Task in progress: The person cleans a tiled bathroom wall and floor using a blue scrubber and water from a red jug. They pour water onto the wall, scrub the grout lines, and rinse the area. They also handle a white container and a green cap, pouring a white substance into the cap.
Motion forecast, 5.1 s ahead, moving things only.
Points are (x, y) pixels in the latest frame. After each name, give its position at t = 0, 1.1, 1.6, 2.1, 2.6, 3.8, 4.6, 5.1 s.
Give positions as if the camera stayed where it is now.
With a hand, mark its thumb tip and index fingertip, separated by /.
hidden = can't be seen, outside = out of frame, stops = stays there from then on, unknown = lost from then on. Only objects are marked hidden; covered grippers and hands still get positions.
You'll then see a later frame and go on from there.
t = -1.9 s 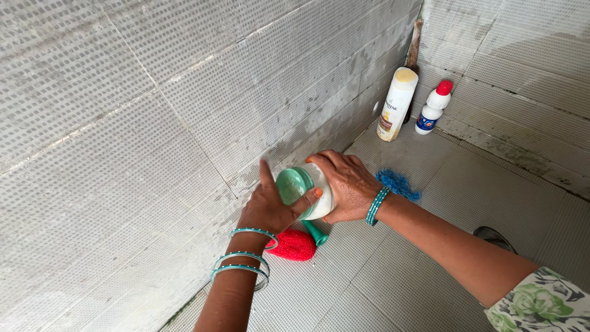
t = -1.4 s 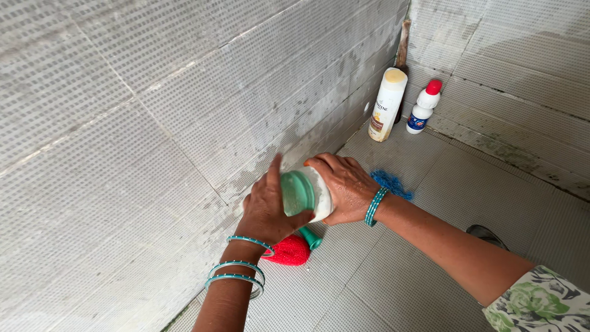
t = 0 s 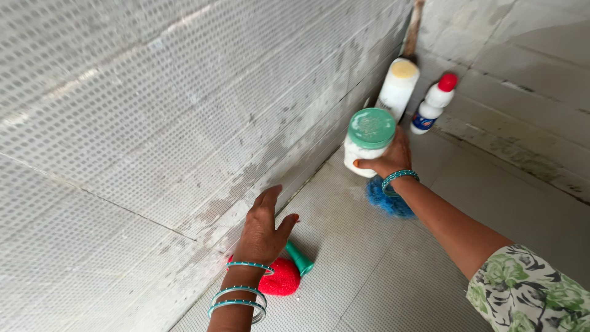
red mesh scrubber: (277, 278) (277, 278) (250, 269) (335, 160) (372, 122) (381, 121) stops
green cone-shaped cap: (299, 258) (299, 258) (299, 258) (299, 258) (299, 258) (293, 253) (347, 169) (344, 174)
left hand: (297, 216)/(280, 186) (248, 249)/(243, 230) (240, 249)/(235, 227) (291, 196)/(284, 177) (318, 183)/(311, 172) (265, 229)/(259, 218) (293, 217)/(288, 207) (297, 214)/(294, 204)
right hand: (357, 164)/(388, 122) (276, 270)/(269, 247) (279, 270)/(254, 260) (367, 157)/(353, 146) (400, 123)/(390, 121) (298, 266)/(299, 237) (348, 172)/(351, 162) (360, 187)/(361, 182)

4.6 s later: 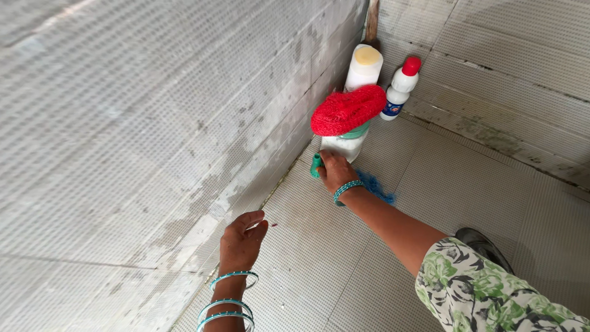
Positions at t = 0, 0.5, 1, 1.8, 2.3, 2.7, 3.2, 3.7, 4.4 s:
blue scrubber: (373, 186) (373, 186) (373, 186) (351, 185) (346, 180) (325, 235) (288, 257) (254, 274) (288, 289)
left hand: (265, 223)/(260, 213) (268, 219)/(265, 209) (295, 216)/(291, 205) (255, 250)/(253, 238) (282, 244)/(279, 235) (278, 244)/(276, 235) (264, 244)/(260, 233) (251, 254)/(250, 241) (263, 259)/(259, 249)
right hand: (318, 168)/(320, 157) (332, 182)/(332, 177) (352, 240)/(346, 222) (364, 203)/(355, 184) (347, 189)/(343, 168) (340, 244)/(325, 231) (302, 260)/(290, 249) (261, 270)/(253, 265) (310, 290)/(289, 281)

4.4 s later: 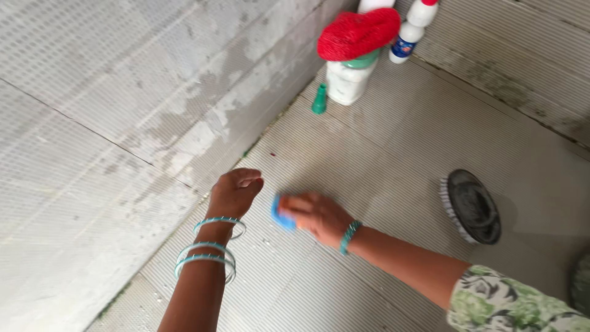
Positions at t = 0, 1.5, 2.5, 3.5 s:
blue scrubber: (283, 212) (409, 251) (376, 181) (239, 225)
left hand: (261, 182)/(258, 174) (336, 222)/(331, 212) (295, 215)/(291, 204) (216, 238)/(212, 227)
right hand: (304, 219)/(284, 208) (416, 251)/(407, 247) (381, 184)/(377, 190) (249, 228)/(230, 228)

